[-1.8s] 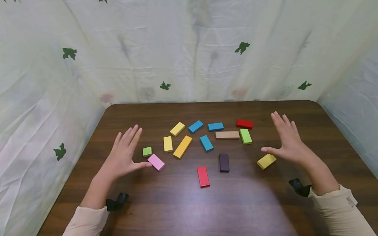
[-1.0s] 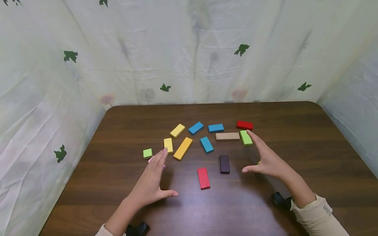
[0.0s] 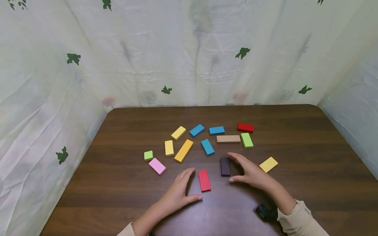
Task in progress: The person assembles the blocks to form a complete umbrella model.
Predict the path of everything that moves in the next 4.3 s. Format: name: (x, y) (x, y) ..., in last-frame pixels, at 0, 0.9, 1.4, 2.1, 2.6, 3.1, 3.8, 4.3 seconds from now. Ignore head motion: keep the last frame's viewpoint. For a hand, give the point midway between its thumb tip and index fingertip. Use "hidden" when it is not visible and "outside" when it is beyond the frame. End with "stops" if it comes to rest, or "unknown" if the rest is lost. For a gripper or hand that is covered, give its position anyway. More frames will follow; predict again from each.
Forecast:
bright red block: (204, 181) (205, 181) (208, 182) (211, 182) (215, 182) (217, 182) stops
dark purple block: (225, 167) (224, 166) (220, 164) (215, 163) (215, 163) (215, 163) (216, 163) hidden
right hand: (223, 166) (220, 165) (216, 164) (211, 163) stops

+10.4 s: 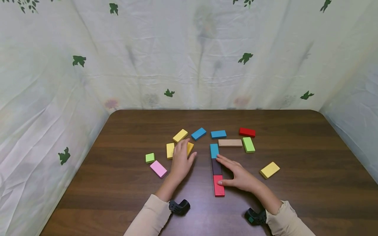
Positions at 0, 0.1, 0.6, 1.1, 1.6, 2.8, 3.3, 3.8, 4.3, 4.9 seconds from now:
long orange block: (188, 149) (188, 149) (191, 152) (190, 152) (195, 148) (202, 142) stops
left hand: (188, 146) (186, 146) (187, 148) (185, 152) (189, 147) (196, 140) (198, 140) (199, 140) stops

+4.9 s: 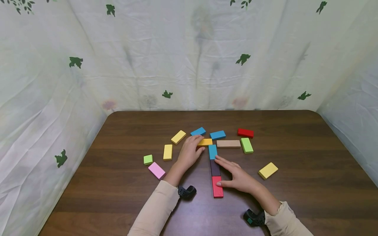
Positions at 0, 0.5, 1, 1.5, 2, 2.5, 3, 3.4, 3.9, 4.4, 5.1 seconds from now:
long tan wooden block: (229, 144) (229, 144) (229, 144) (229, 144) (229, 144) (229, 144) (229, 144) (229, 144) (226, 143) (223, 141) (221, 140)
left hand: (199, 143) (203, 146) (204, 151) stops
right hand: (210, 171) (210, 171) (210, 171) (210, 170) (214, 163) (218, 150) (222, 142) (222, 143) (222, 143) (219, 142) (217, 141)

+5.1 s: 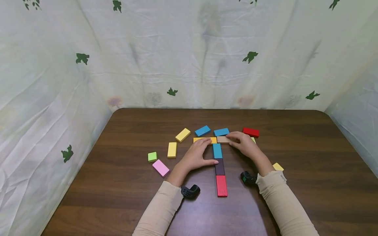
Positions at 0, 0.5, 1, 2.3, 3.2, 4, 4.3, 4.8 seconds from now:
right hand: (222, 140) (221, 140) (221, 140) (223, 136) (242, 141) (244, 143) (243, 142) (241, 140)

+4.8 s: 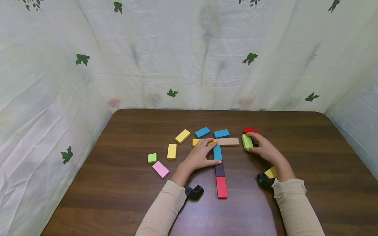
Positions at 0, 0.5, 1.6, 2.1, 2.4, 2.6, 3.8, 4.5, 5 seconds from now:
blue block: (221, 134) (221, 134) (221, 134) (221, 134) (221, 134) (221, 134) (220, 134) (221, 130) (227, 125)
right hand: (241, 141) (237, 139) (234, 138) (233, 134) (230, 130) (227, 129) (216, 132) (216, 129) (222, 125)

